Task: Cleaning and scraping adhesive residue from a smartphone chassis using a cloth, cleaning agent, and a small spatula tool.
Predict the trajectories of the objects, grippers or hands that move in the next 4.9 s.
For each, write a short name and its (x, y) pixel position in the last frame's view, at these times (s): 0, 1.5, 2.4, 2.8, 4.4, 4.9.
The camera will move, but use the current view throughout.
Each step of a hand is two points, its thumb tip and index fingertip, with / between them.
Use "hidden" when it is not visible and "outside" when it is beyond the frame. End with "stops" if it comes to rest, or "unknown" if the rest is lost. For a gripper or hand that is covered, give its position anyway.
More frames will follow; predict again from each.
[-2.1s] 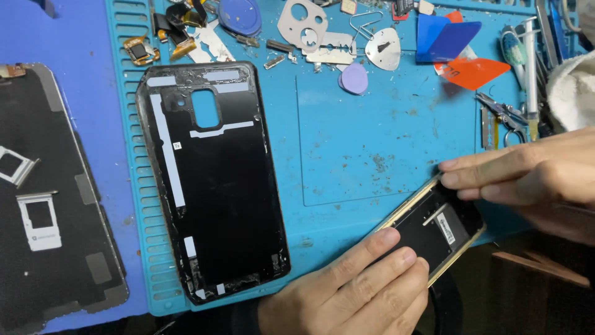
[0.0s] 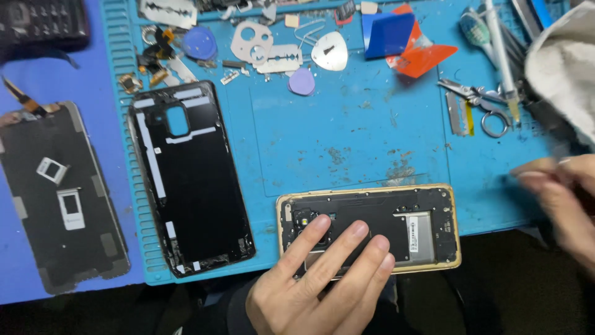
gold-framed smartphone chassis: (368, 231) (355, 259) stops
white cleaning cloth: (567, 74) outside outside outside outside outside
thin metal spatula: (561, 158) (470, 186) stops
right hand: (537, 179)/(521, 175) outside unknown

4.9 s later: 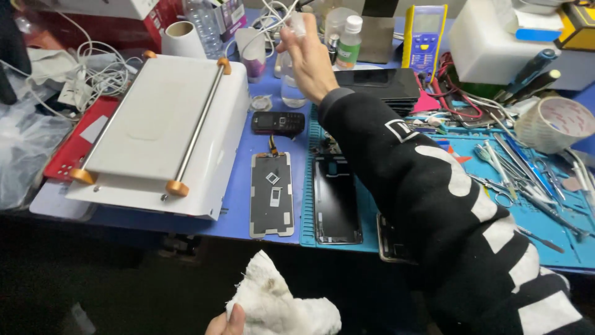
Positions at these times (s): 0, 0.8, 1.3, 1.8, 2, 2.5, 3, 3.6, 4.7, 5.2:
gold-framed smartphone chassis: (392, 241) (392, 241) (392, 241) (392, 241) (392, 241) (428, 242) (429, 241) (438, 248) (429, 239) (420, 233)
white cleaning cloth: (309, 315) outside outside outside outside (508, 276) (490, 263) (541, 263) (489, 273) (439, 254)
clear spray bottle: (295, 67) (325, 131) hidden hidden hidden hidden hidden hidden hidden hidden
right hand: (284, 33)/(284, 37) outside outside outside outside (518, 299)/(493, 271) (495, 271)/(483, 254) (548, 281)/(530, 260) (513, 294)/(475, 272) (471, 267)/(441, 252)

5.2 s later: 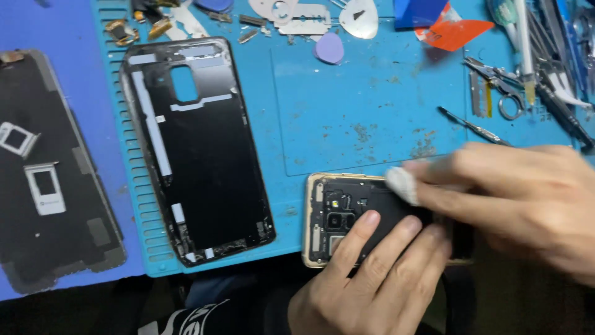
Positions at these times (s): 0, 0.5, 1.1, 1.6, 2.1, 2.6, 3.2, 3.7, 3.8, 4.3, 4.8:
gold-framed smartphone chassis: (390, 221) (377, 226) (370, 229) (372, 230) (398, 237) (415, 238) (374, 255) (352, 259) (349, 259) (393, 246) (427, 254)
white cleaning cloth: (405, 185) (334, 182) (338, 187) (320, 186) (430, 198) (386, 193) (313, 197) (316, 191) (311, 210) (488, 143) outside
left hand: (433, 256)/(446, 236) (427, 256)/(440, 237) (423, 254)/(436, 232) (419, 252)/(434, 237) (433, 264)/(451, 247) (435, 269)/(454, 245) (417, 268)/(442, 247) (410, 271)/(429, 246) (407, 271)/(426, 250) (424, 273)/(438, 246) (449, 258)/(465, 241)
right hand: (458, 214)/(412, 186) (392, 211)/(352, 181) (388, 214)/(346, 181) (378, 216)/(338, 183) (470, 233)/(419, 197) (452, 227)/(404, 191) (365, 215)/(314, 186) (355, 221)/(317, 194) (348, 217)/(311, 204) (379, 171)/(337, 135) outside

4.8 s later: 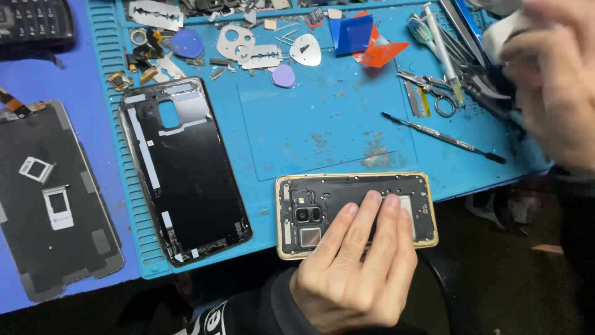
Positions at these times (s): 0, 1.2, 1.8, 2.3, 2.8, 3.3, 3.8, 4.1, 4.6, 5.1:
gold-framed smartphone chassis: (357, 213) (364, 231) (360, 233) (363, 238) (360, 235) stops
white cleaning cloth: (507, 39) (447, 101) stops
thin metal spatula: (444, 138) (456, 181) (397, 211) (356, 203) (416, 208) (378, 191) (443, 215) (373, 200) (411, 210) (386, 211)
left hand: (394, 228)/(403, 211) (386, 244)/(386, 241) (376, 251)/(380, 245) (376, 249)/(387, 241) (380, 247)/(383, 243) (381, 249)/(389, 243) (386, 238)/(385, 237) (384, 245)/(390, 237) (381, 250)/(386, 242) (381, 251)/(383, 246)
right hand: (528, 61)/(514, 48) (423, 178)/(443, 176) (388, 200)/(394, 219) (374, 236)/(371, 221) (450, 214)/(413, 186) (383, 204)/(381, 194) (465, 221)/(430, 196) (381, 227)/(378, 217) (392, 199)/(388, 199) (378, 193)/(396, 212)

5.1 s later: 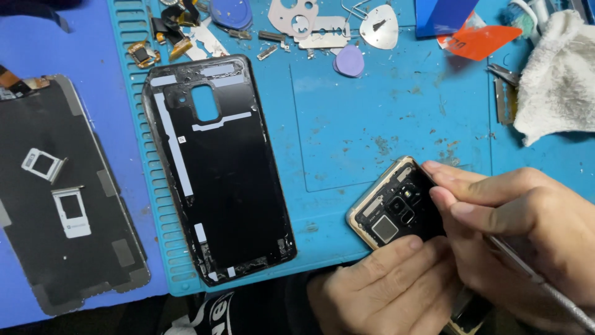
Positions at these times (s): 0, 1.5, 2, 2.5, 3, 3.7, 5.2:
thin metal spatula: (507, 249) (519, 219) (505, 210) (499, 224) (499, 225) (505, 234) (502, 237)
left hand: (456, 275)/(456, 266) (449, 268)/(461, 261) (446, 267)/(460, 260) (445, 274)/(460, 266) (449, 272)/(457, 261) (452, 274)/(455, 268) (446, 274)/(455, 264)
right hand: (450, 198)/(471, 224) (469, 201)/(458, 208) (440, 247)/(435, 226) (462, 208)/(468, 216) (451, 205)/(441, 213) (438, 206)/(450, 228) (440, 217)/(448, 219)

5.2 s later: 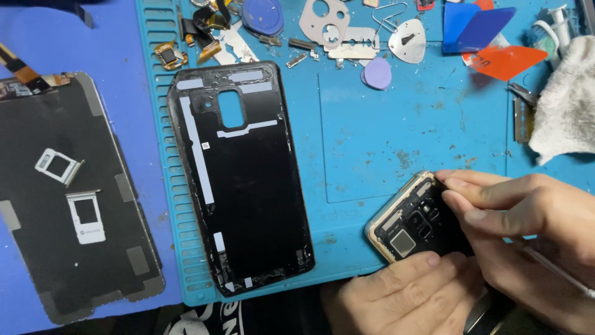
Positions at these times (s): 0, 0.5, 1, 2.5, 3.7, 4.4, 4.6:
gold-framed smartphone chassis: (445, 259) (446, 259) (449, 262) (448, 268) (450, 265) (448, 268) (449, 270)
thin metal spatula: (528, 248) (532, 240) (535, 234) (522, 261) (529, 237) (510, 264) (517, 266)
left hand: (467, 282)/(477, 273) (471, 284)/(480, 276) (473, 281)/(483, 277) (469, 291)/(483, 276) (467, 285)/(487, 276) (474, 296)/(474, 287) (476, 300)/(474, 288)

